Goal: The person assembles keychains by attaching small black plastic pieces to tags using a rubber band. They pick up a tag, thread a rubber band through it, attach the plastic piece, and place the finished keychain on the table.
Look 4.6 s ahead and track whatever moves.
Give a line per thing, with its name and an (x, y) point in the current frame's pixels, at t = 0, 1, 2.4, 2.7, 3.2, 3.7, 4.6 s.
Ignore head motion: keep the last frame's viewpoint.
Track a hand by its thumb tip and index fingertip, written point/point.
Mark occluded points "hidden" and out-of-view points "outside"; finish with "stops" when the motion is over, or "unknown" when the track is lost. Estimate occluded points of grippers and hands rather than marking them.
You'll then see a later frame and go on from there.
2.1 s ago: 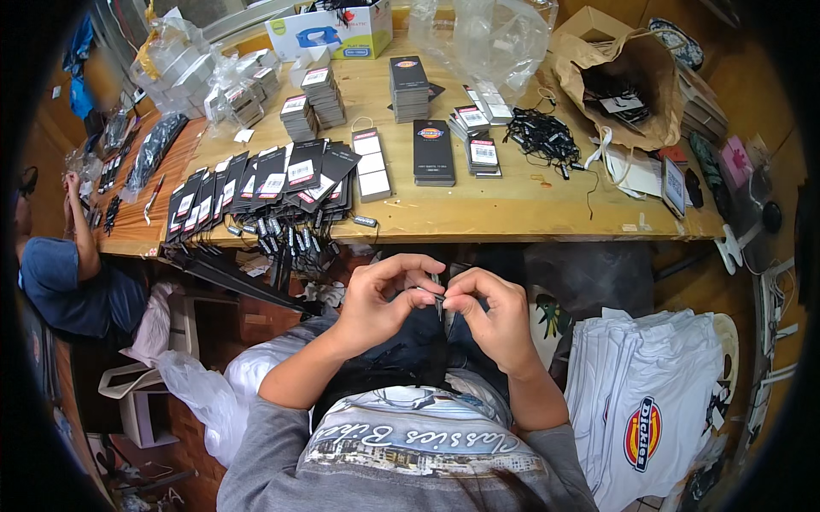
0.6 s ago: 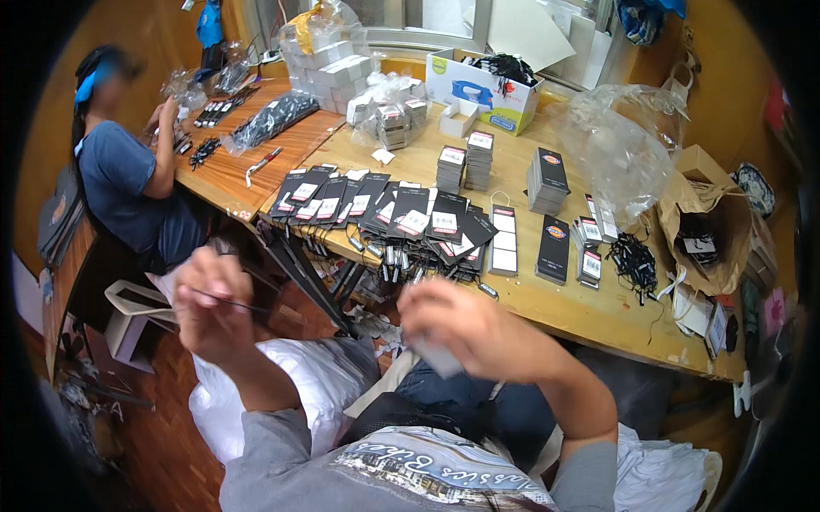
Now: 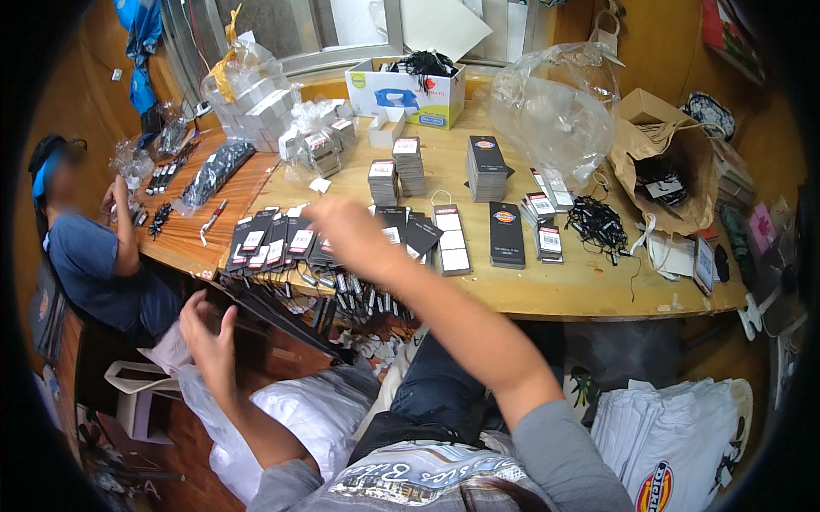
black hang tag bundle with cord: (302, 234) hidden (366, 238) stops
black Dickies hang tag: (506, 233) (518, 212) (534, 337) (529, 351) (533, 363) (537, 363) (561, 363)
narrow white label tag: (451, 238) (469, 207) (497, 355) (492, 361) (495, 369) (499, 367) (520, 369)
small barcode tag: (548, 241) (548, 241) (528, 315) (523, 332) (528, 343) (534, 344) (564, 344)
black cord with plastic seal: hidden hidden hidden hidden (622, 241) (623, 250) (585, 299)
left hand: (232, 311)/(214, 298) (464, 191)/(458, 165) (513, 311)/(502, 309) (519, 327)/(516, 319) (528, 333)/(530, 321) (532, 333)/(534, 323) (565, 332)/(568, 319)
right hand: (327, 229)/(320, 221) (525, 182)/(527, 171) (544, 301)/(551, 295) (613, 264)/(614, 267) (628, 239)/(623, 226) (627, 240)/(619, 222) (589, 299)/(590, 268)

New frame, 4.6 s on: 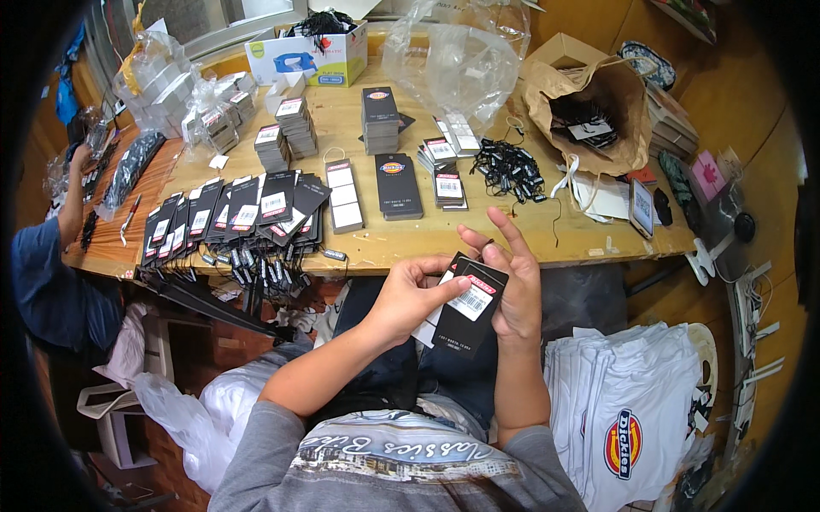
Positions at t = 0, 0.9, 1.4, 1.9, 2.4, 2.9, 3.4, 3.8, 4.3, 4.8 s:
black Dickies hang tag: (464, 320) (454, 333) (429, 314) (422, 320) (408, 302) (419, 313) (432, 307) (430, 300) (444, 306) (437, 301)
narrow white label tag: (427, 329) (411, 339) (392, 328) (388, 339) hidden hidden hidden hidden hidden hidden
small barcode tag: (473, 297) (465, 318) (434, 295) (419, 297) (430, 301) (424, 311) (431, 308) (440, 310) (444, 307) (437, 309)
black cord with plastic seal: (487, 246) (491, 248) (529, 248) (477, 292) hidden hidden hidden hidden hidden hidden
left hand: (468, 284)/(472, 269) (460, 301)/(467, 286) (426, 288)/(430, 267) (409, 286)/(412, 272) (420, 297)/(406, 275) (429, 314)/(429, 295) (431, 319)/(445, 286) (420, 312)/(430, 288) (414, 319)/(439, 296) (415, 312)/(419, 296)
right hand: (491, 246)/(491, 211) (481, 261)/(482, 221) (532, 252)/(539, 231) (584, 277)/(580, 269) (450, 308)/(460, 307) (449, 309)/(457, 310) (453, 298)/(461, 296) (453, 308)/(467, 304) (453, 309)/(464, 306) (441, 315)/(455, 311)

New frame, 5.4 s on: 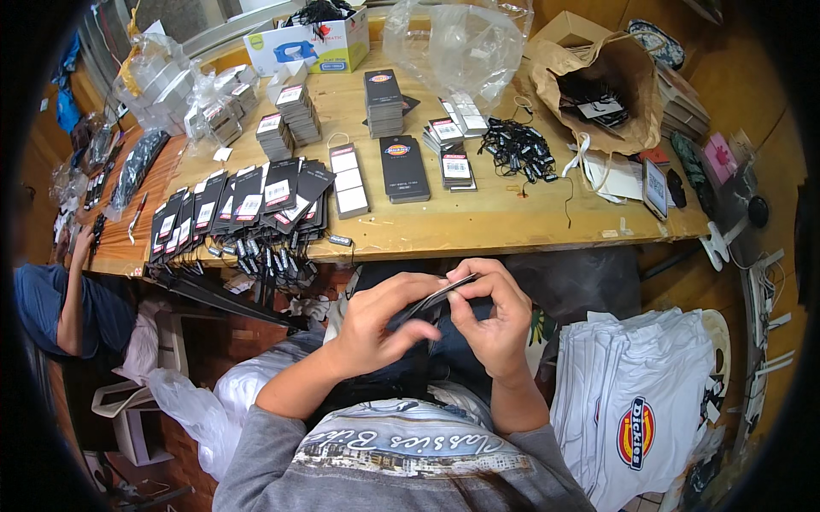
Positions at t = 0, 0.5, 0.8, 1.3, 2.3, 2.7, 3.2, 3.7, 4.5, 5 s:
black Dickies hang tag: (438, 296) (445, 312) (452, 313) (445, 329) (431, 360) (426, 290) (417, 313) (416, 312) (420, 306) (418, 318)
small barcode tag: (446, 292) (445, 314) (452, 315) (451, 324) (450, 343) (434, 332) (414, 317) (422, 315) hidden hidden
black cord with plastic seal: hidden hidden hidden hidden (483, 303) (411, 286) (396, 283) (396, 274) (410, 281) (413, 285)
left hand: (430, 309)/(437, 287) (423, 308)/(431, 300) (431, 309)/(441, 293) (460, 305)/(447, 279) (442, 327)/(453, 318) (419, 304)/(417, 283) (409, 298)/(412, 273) (395, 282)/(398, 266) (402, 283)/(401, 259) (408, 288)/(404, 265)
right hand: (449, 298)/(463, 296) (451, 306)/(446, 303) (493, 253)/(484, 256) (450, 275)/(445, 264) (508, 261)/(512, 250) (459, 304)/(463, 291) (440, 309)/(442, 298) (434, 305)/(444, 296) stops

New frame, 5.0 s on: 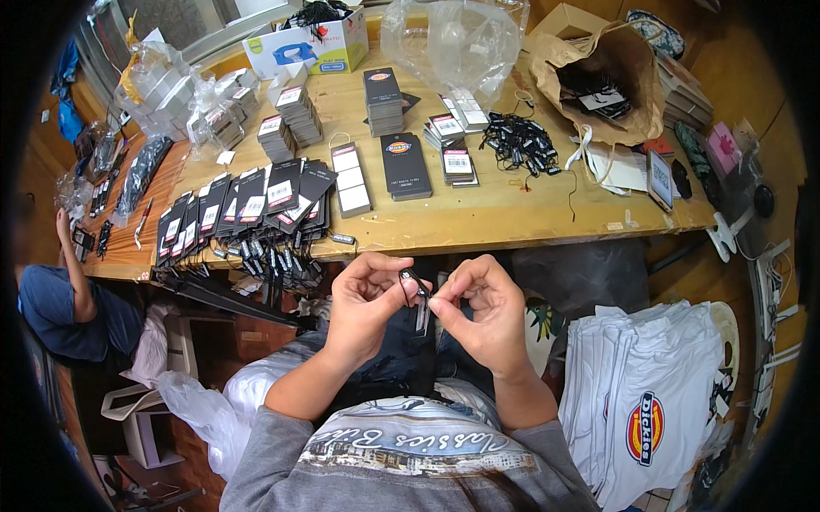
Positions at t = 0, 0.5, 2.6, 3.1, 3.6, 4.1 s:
black Dickies hang tag: (423, 315) (420, 330) (250, 200) stops
narrow white label tag: (350, 178) (350, 178) (350, 178) (350, 178) (372, 177) (348, 159)
left hand: (410, 285)/(405, 262) (415, 285)/(413, 265) (203, 270)/(197, 246) (348, 200)/(335, 142) (365, 197)/(363, 139) (352, 132)/(338, 115)

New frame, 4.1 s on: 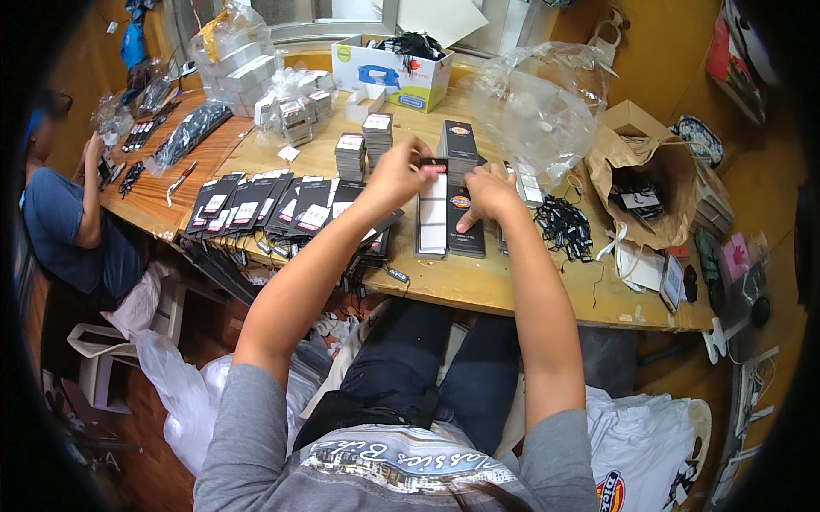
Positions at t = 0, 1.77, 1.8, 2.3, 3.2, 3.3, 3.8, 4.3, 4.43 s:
black Dickies hang tag: (465, 221) (469, 322) (470, 326) (479, 341) (484, 378) (478, 381) (465, 389) (453, 382) (451, 377)
narrow white label tag: (433, 205) hidden hidden hidden hidden hidden hidden hidden (426, 385)
small barcode tag: hidden (481, 302) (481, 306) (492, 325) (502, 369) (496, 374) (487, 381) (474, 374) (470, 364)
black cord with plastic seal: hidden hidden hidden (583, 261) (547, 325) (543, 322) (556, 271) (563, 288) (565, 281)
left hand: (432, 177)/(424, 156) (474, 288)/(476, 277) (478, 295)/(480, 283) (489, 312)/(493, 300) (507, 360)/(511, 354) (499, 368)/(503, 360) (492, 372)/(495, 367) (478, 365)/(482, 361) (472, 353)/(477, 347)
right hand: (461, 230)/(469, 188) (492, 287)/(500, 282) (493, 291)/(500, 285) (596, 267)/(598, 265) (546, 336)/(548, 324) (548, 330)/(543, 319) (566, 256)/(558, 252) (612, 218)/(602, 209) (580, 238)/(576, 222)

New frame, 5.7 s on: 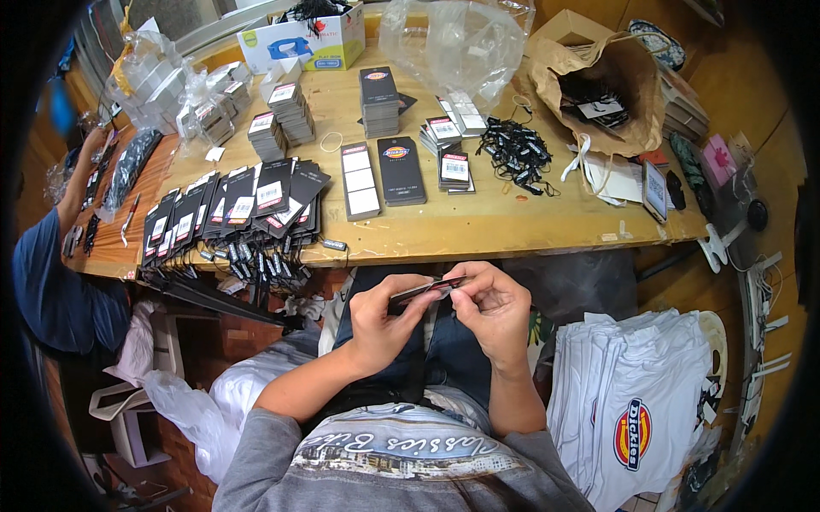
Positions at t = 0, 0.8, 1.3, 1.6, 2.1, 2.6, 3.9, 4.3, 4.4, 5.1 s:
black Dickies hang tag: (423, 291) (431, 284) (434, 297) (429, 290) (439, 298) (446, 302) (438, 318) (421, 354) (422, 344) (421, 339)
small barcode tag: (436, 285) (441, 295) (433, 297) (438, 296) (442, 295) (446, 302) (426, 325) (411, 343) (412, 342) (415, 337)
black cord with plastic seal: hidden hidden hidden hidden hidden hidden (467, 308) (448, 312) stops
left hand: (433, 293)/(424, 280) (414, 296)/(417, 274) (413, 309)/(433, 284) (404, 294)/(406, 278) (417, 309)/(422, 296) (410, 312)/(433, 301) (380, 279)/(380, 274) (431, 311)/(436, 303) (433, 315)/(436, 302) (431, 311)/(430, 312)
right hand: (452, 294)/(459, 293) (447, 299)/(458, 294) (443, 296)/(455, 294) (439, 303)/(454, 300) (442, 302)/(458, 298) (446, 307)/(458, 303) (460, 313)/(457, 301) (461, 308)/(457, 304) (461, 306)/(456, 304) (456, 304)/(454, 305)

